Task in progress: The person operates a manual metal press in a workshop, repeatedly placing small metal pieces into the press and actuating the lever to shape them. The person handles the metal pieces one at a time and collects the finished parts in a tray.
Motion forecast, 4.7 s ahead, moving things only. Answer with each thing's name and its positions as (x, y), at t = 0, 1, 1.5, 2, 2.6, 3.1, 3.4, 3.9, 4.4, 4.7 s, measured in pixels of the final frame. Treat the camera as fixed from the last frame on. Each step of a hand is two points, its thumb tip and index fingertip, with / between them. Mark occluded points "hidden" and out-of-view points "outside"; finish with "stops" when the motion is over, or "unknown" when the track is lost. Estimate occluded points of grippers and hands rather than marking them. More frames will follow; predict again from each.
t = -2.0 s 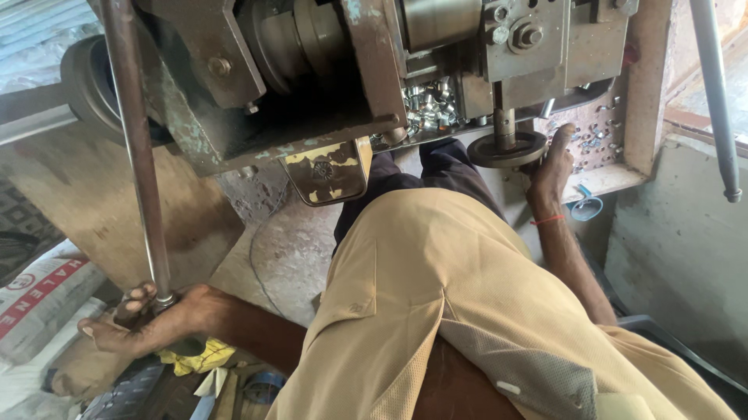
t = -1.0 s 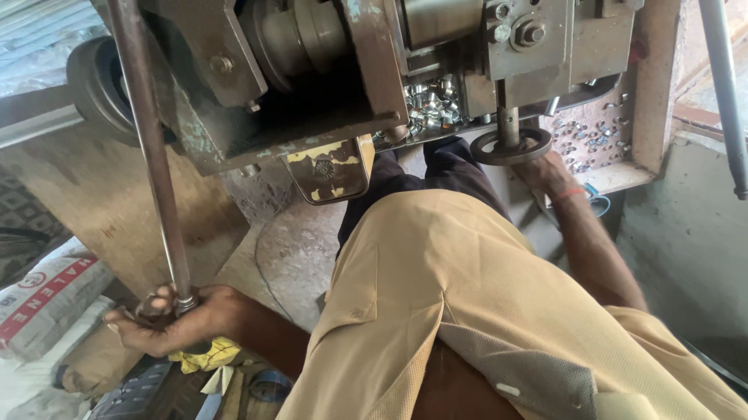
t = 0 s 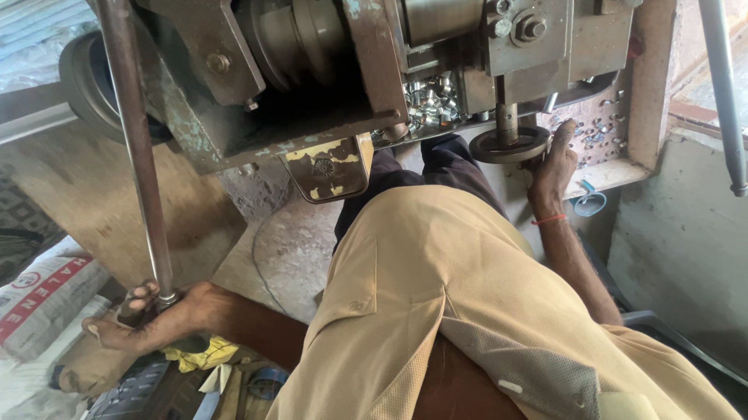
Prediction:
left hand: (94, 335)/(85, 312) (99, 327)/(100, 307) (90, 333)/(85, 310) (93, 335)/(88, 314) (91, 334)/(92, 311) (117, 334)/(105, 307) (94, 333)/(94, 310) (94, 336)/(81, 314) (90, 336)/(89, 313) (89, 334)/(89, 312)
right hand: (575, 126)/(529, 143) (474, 168)/(478, 169) (512, 159)/(500, 156) (567, 137)/(527, 146) (485, 155)/(478, 163) (482, 168)/(476, 163) (476, 157)/(478, 160) (498, 158)/(492, 161) (575, 125)/(531, 138) (484, 157)/(485, 166)

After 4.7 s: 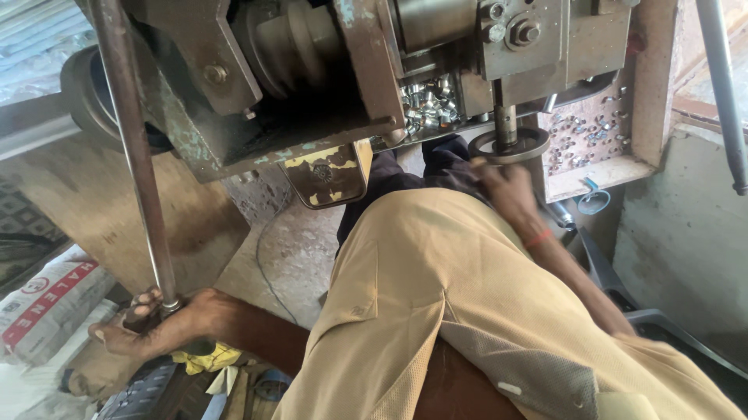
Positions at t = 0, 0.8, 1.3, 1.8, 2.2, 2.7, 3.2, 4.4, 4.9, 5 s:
long steel lever: (139, 160) (142, 160) (141, 162) (142, 162) (143, 164) (148, 165) (143, 162) (144, 164) (154, 168) (154, 167)
left hand: (95, 340)/(95, 318) (101, 348)/(97, 320) (93, 341)/(97, 317) (98, 342)/(97, 321) (102, 344)/(95, 322) (111, 340)/(105, 317) (99, 339)/(102, 318) (104, 340)/(95, 321) (110, 341)/(110, 319) (113, 343)/(105, 321)
right hand: (485, 157)/(486, 167) (486, 160)/(482, 154) (489, 165)/(484, 162) (574, 124)/(526, 135) (474, 159)/(472, 164) (484, 158)/(481, 157) (517, 152)/(507, 148) (478, 161)/(474, 166) (493, 158)/(485, 146) (492, 149)/(488, 144)

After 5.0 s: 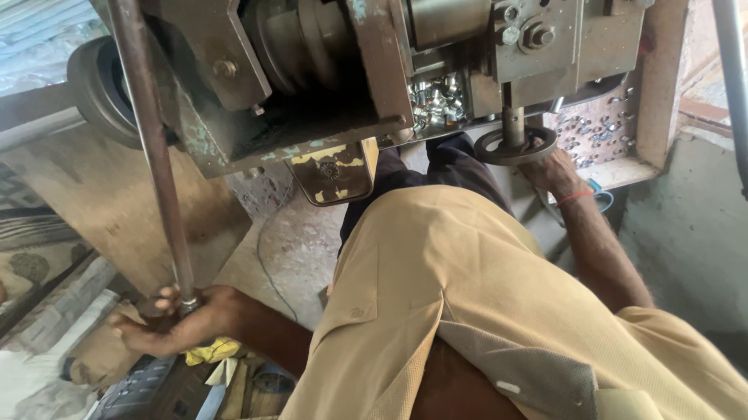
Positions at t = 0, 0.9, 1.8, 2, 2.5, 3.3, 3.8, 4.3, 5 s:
long steel lever: (158, 160) (144, 154) (148, 157) (152, 159) (146, 156) (146, 157) (148, 156) (162, 159) (159, 155)
left hand: (115, 335)/(108, 312) (97, 332)/(107, 314) (104, 331)/(94, 309) (116, 330)/(111, 308) (99, 329)/(91, 309) (101, 330)/(114, 313) (104, 333)/(94, 313) (147, 325)/(116, 322) (114, 327)/(98, 307)
right hand: (496, 149)/(493, 143) (581, 129)/(536, 138) (526, 157)/(513, 156) (486, 161)/(479, 157) (517, 151)/(508, 146) (583, 119)/(533, 135) (498, 148)/(496, 149) (500, 143)/(490, 138) (513, 147)/(498, 162)

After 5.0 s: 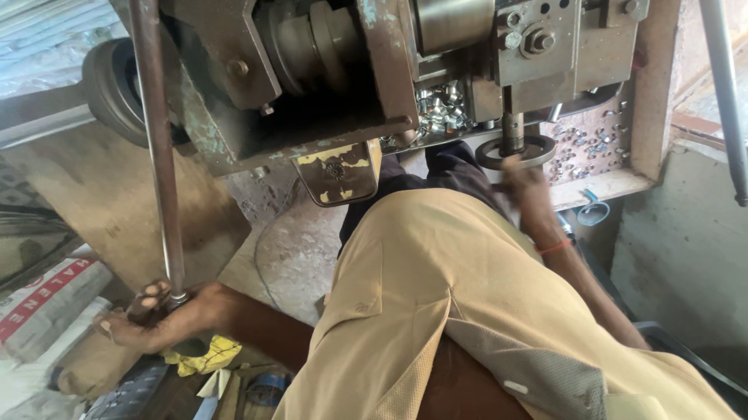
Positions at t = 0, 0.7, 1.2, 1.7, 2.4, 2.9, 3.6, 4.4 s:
long steel lever: (162, 157) (156, 149) (147, 144) (145, 144) (144, 148) (145, 150) (159, 155) (147, 152)
left hand: (111, 330)/(95, 309) (105, 330)/(91, 310) (100, 326)/(89, 309) (96, 327)/(84, 312) (98, 328)/(84, 312) (96, 328)/(83, 311) (113, 331)/(104, 309) (95, 334)/(91, 314)
right hand: (512, 155)/(497, 170) (530, 148)/(513, 174) (499, 188)/(485, 180) (480, 175)/(474, 175) (574, 134)/(531, 148) (499, 158)/(494, 175) (496, 155)/(490, 150) (562, 146)/(526, 159)

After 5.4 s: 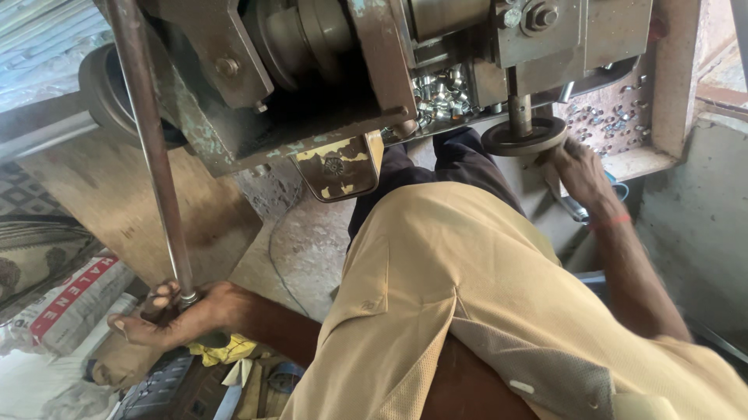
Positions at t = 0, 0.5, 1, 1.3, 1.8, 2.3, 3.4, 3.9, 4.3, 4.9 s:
right hand: (544, 148)/(532, 148) (497, 150)/(495, 148) (507, 146)/(499, 153) (593, 114)/(543, 125) (501, 148)/(497, 164) (493, 169)/(482, 166) (595, 118)/(548, 129) (529, 138)/(520, 164) (536, 150)/(524, 149) (505, 163)/(494, 161)

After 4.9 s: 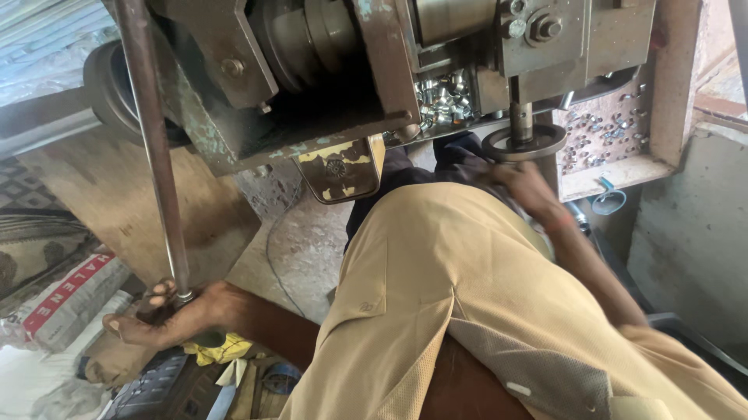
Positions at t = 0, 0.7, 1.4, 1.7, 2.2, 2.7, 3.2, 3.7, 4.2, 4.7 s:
right hand: (504, 169)/(493, 166) (594, 121)/(545, 133) (520, 140)/(512, 142) (491, 168)/(489, 166) (520, 156)/(506, 153) (578, 133)/(541, 142) (599, 124)/(547, 142) (547, 146)/(534, 151) (497, 157)/(490, 152) (499, 156)/(495, 159)

